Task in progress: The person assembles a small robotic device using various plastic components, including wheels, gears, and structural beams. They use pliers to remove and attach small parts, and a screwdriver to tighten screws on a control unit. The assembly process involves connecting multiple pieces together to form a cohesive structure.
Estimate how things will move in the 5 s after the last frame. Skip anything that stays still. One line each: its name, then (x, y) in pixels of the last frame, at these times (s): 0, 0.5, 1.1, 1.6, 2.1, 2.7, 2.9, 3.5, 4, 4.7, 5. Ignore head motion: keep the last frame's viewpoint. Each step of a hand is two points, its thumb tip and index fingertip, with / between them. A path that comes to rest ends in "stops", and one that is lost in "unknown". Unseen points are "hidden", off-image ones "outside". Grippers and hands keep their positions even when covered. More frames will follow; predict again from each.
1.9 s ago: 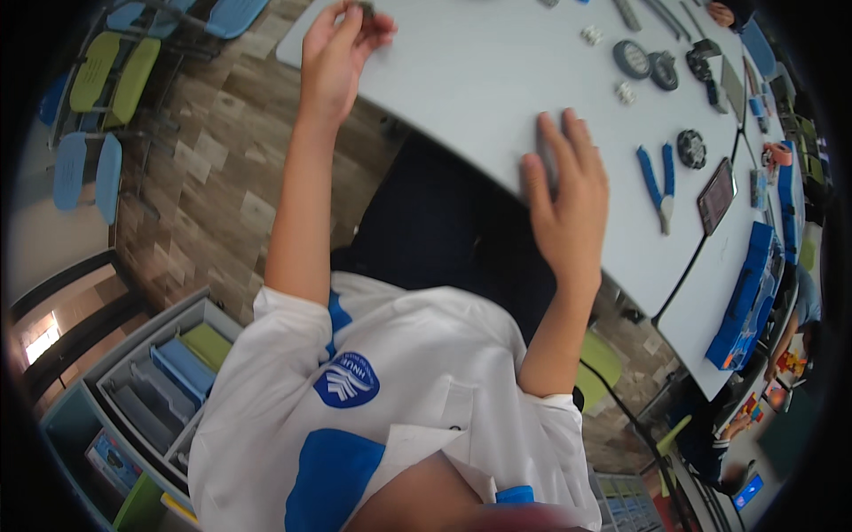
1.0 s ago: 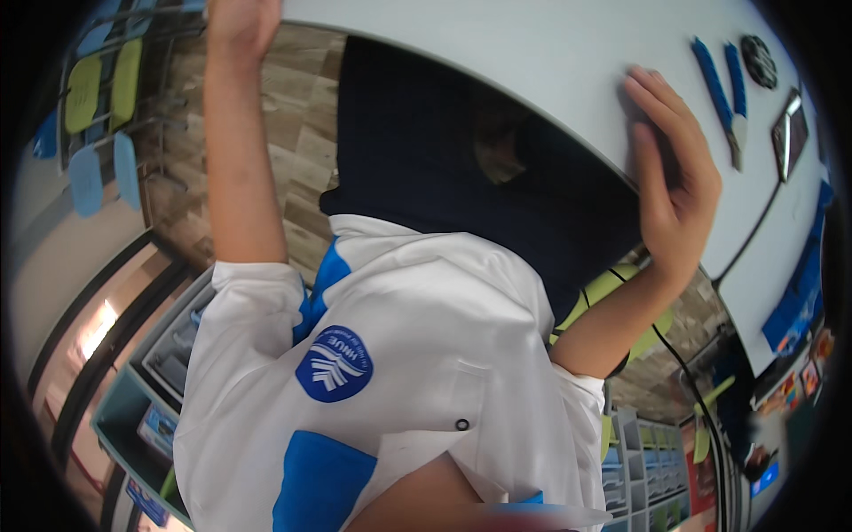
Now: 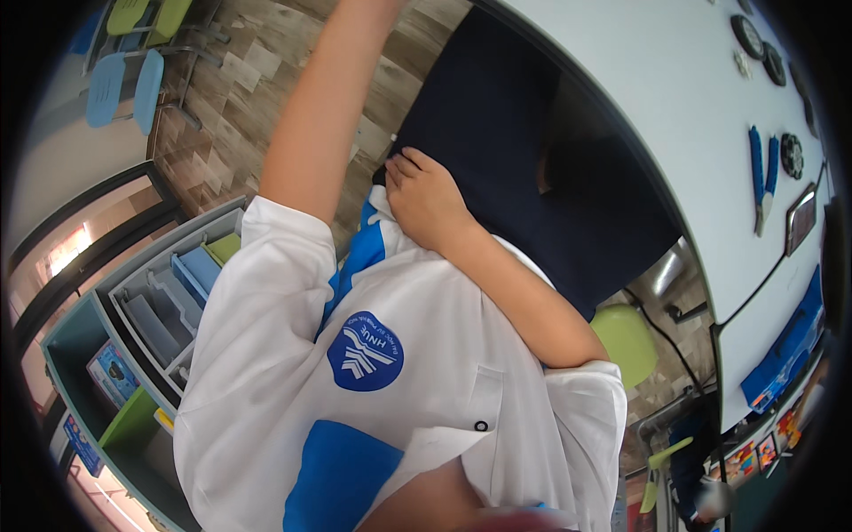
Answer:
small gray square connector: hidden hidden (631, 4) outside outside outside outside outside outside (690, 5) (755, 100)
left hand: outside outside outside (390, 69)/(385, 53) (378, 159)/(372, 162) (370, 140)/(369, 147) (372, 135)/(374, 140) (473, 90)/(473, 95) (645, 36)/outside (677, 16)/outside (744, 108)/(783, 88)
right hand: (402, 189)/(390, 166) (423, 206)/(409, 184) (719, 67)/(717, 29) unknown

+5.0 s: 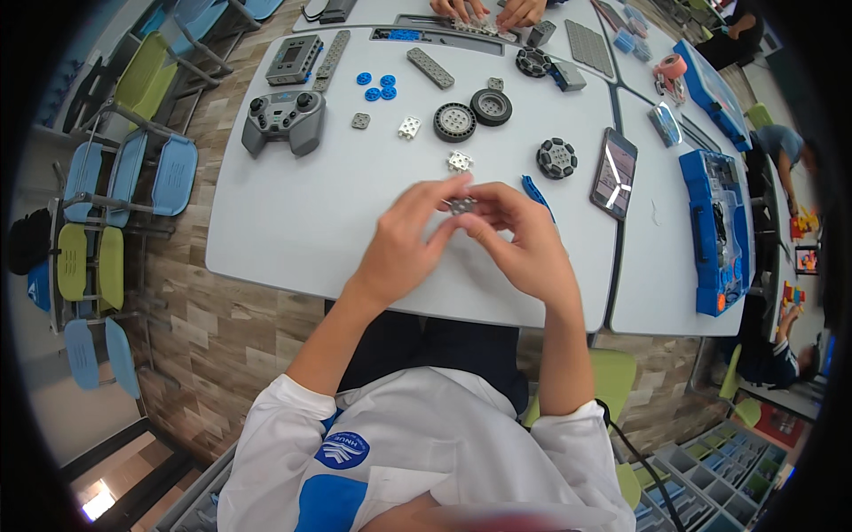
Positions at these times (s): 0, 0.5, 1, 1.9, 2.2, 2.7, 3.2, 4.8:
small gray square connector: (461, 206) (470, 212) (487, 166) (519, 100) (520, 83) (523, 43) outside hidden
gray robot control unit with screen: (294, 60) (298, 62) (281, 23) outside (410, 2) (461, 78) (387, 194) (379, 191)
left hand: (460, 219)/(468, 170) (327, 41)/(291, 42) (295, 3)/(269, 16) outside outside (495, 85)/(471, 67) (415, 206)/(377, 160) (464, 2)/(467, 70)
right hand: (469, 216)/(469, 195) (476, 215)/(477, 207) (494, 162)/(493, 155) (521, 88)/(522, 85) (507, 74)/(508, 72) (529, 22)/(526, 25) outside/(502, 2) (457, 69)/(460, 58)

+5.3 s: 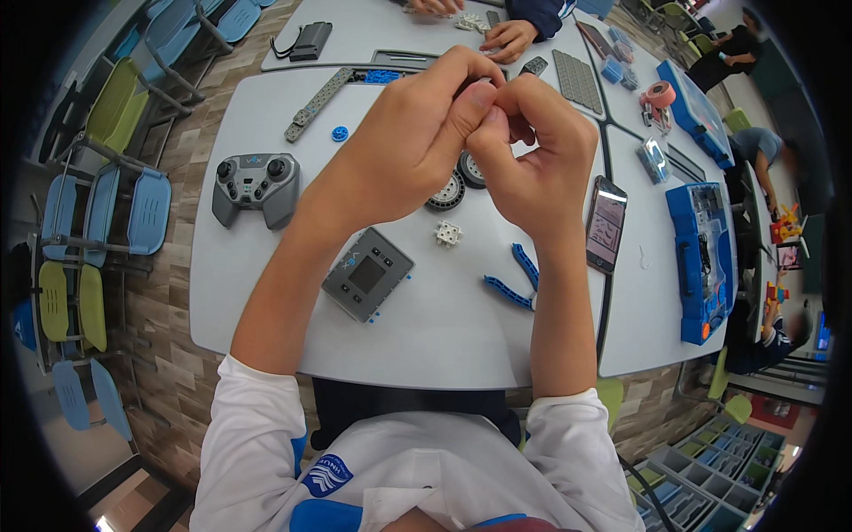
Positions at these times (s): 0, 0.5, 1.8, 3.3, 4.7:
small gray square connector: hidden hidden (386, 77) (507, 143) hidden
gray robot control unit with screen: (367, 274) (367, 274) (367, 274) (367, 274) (506, 102)
blue-handled pliers: (519, 282) (519, 282) (519, 282) (519, 282) (678, 119)
left hand: (496, 87)/(492, 95) (491, 113)/(470, 123) (392, 53)/(406, 77) (418, 186)/(393, 153) outside/(521, 31)
right hand: (488, 112)/(493, 118) (479, 145)/(487, 145) (521, 89)/(501, 113) (508, 153)/(514, 133) (774, 164)/(752, 103)

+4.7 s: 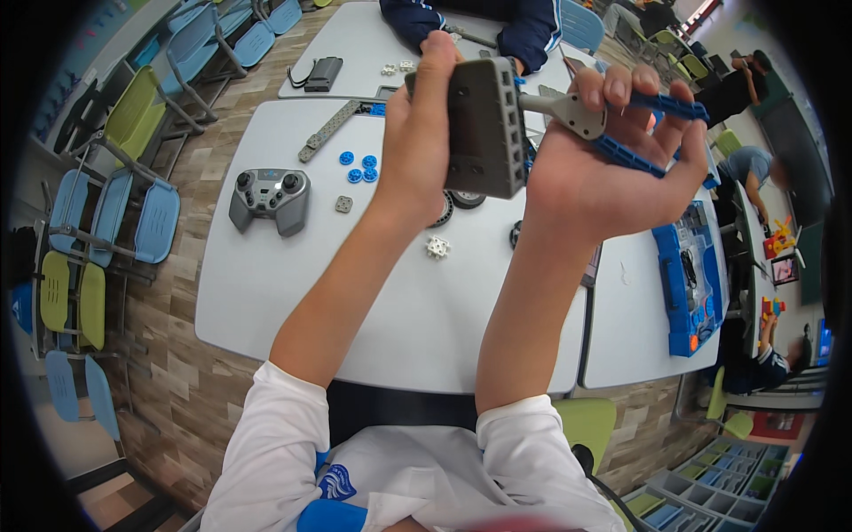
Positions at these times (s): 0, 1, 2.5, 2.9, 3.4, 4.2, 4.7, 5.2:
gray robot control unit with screen: (477, 126) (454, 116) (372, 117) (359, 89) (351, 79) (361, 80) (389, 115) (396, 141)
blue-handled pliers: (606, 122) (613, 126) (584, 104) (583, 101) (476, 94) (483, 112) (544, 105) (523, 82)
small blue pin: hidden hidden hidden hidden (411, 109) (419, 117) (460, 96) hidden
left hand: (435, 35)/(494, 70) (386, 29)/(412, 53) (391, 90)/(382, 101) (350, 46)/(370, 60) (286, 39)/(334, 35) (298, 40)/(340, 37) (380, 30)/(390, 61) (420, 75)/(417, 97)
right hand: (711, 146)/(684, 99) (748, 168)/(682, 165) (639, 79)/(621, 69) (658, 86)/(624, 55) (636, 87)/(533, 5) (638, 84)/(521, 104) (679, 106)/(619, 123) (597, 56)/(559, 55)

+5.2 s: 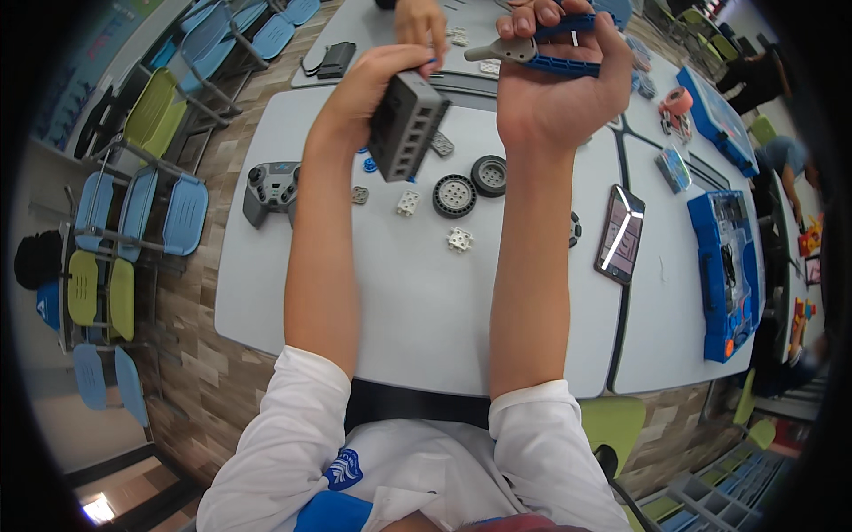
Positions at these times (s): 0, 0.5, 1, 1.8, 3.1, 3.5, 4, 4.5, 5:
gray robot control unit with screen: (406, 126) (377, 123) (301, 44) (332, 50) (382, 81) (328, 46) (386, 19) (506, 64) (517, 68)
blue-handled pliers: (539, 51) (575, 60) (599, 50) (582, 107) (612, 82) (402, 39) (547, 43) (685, 97) (692, 108)
small blue pin: hidden hidden hidden hidden hidden hidden hidden (572, 36) (590, 40)
left hand: (428, 53)/(428, 77) (390, 76)/(391, 93) (255, 6)/(292, 10) outside (377, 15)/(387, 36) outside outside outside/(520, 18) outside/(522, 23)
right hand: (624, 19)/(580, 19) (641, 32)/(617, 18) (739, 77)/(682, 20) (809, 234)/(701, 229) (646, 25)/outside (340, 18)/(377, 13) outside (804, 227)/(772, 108) (801, 235)/(769, 126)

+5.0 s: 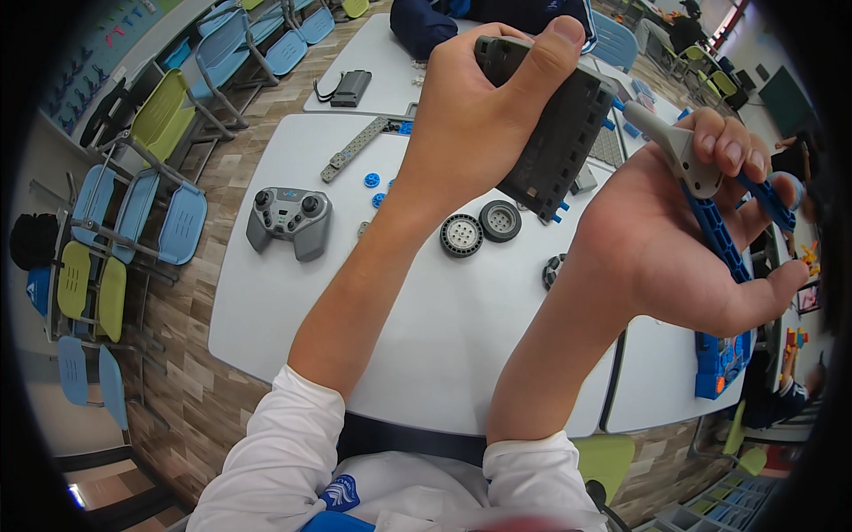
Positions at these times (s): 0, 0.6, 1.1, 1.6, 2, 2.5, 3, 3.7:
gray robot control unit with screen: (549, 128) (565, 150) (501, 105) (530, 102) (546, 106) (534, 105) (460, 191) (390, 152)
blue-handled pliers: (706, 176) (694, 191) (703, 172) (687, 162) (667, 166) (666, 166) (680, 170) (662, 131)
small blue pin: (618, 104) (636, 132) hidden hidden hidden hidden hidden hidden
small blue pin: hidden hidden (572, 67) (585, 92) (594, 109) (602, 127) (620, 134) hidden
left hand: (582, 32)/(554, 79) (570, 36)/(537, 90) outside/(506, 41) outside/(513, 52) (541, 31)/(503, 61) (448, 27)/(446, 54) (545, 113)/(539, 128) (413, 112)/(397, 133)
right hand: (794, 290)/(774, 194) (812, 309)/(754, 277) (804, 274)/(773, 211) (787, 217)/(744, 192) (754, 161)/(717, 205) (768, 183)/(729, 217) (787, 200)/(734, 220) (741, 119)/(716, 104)

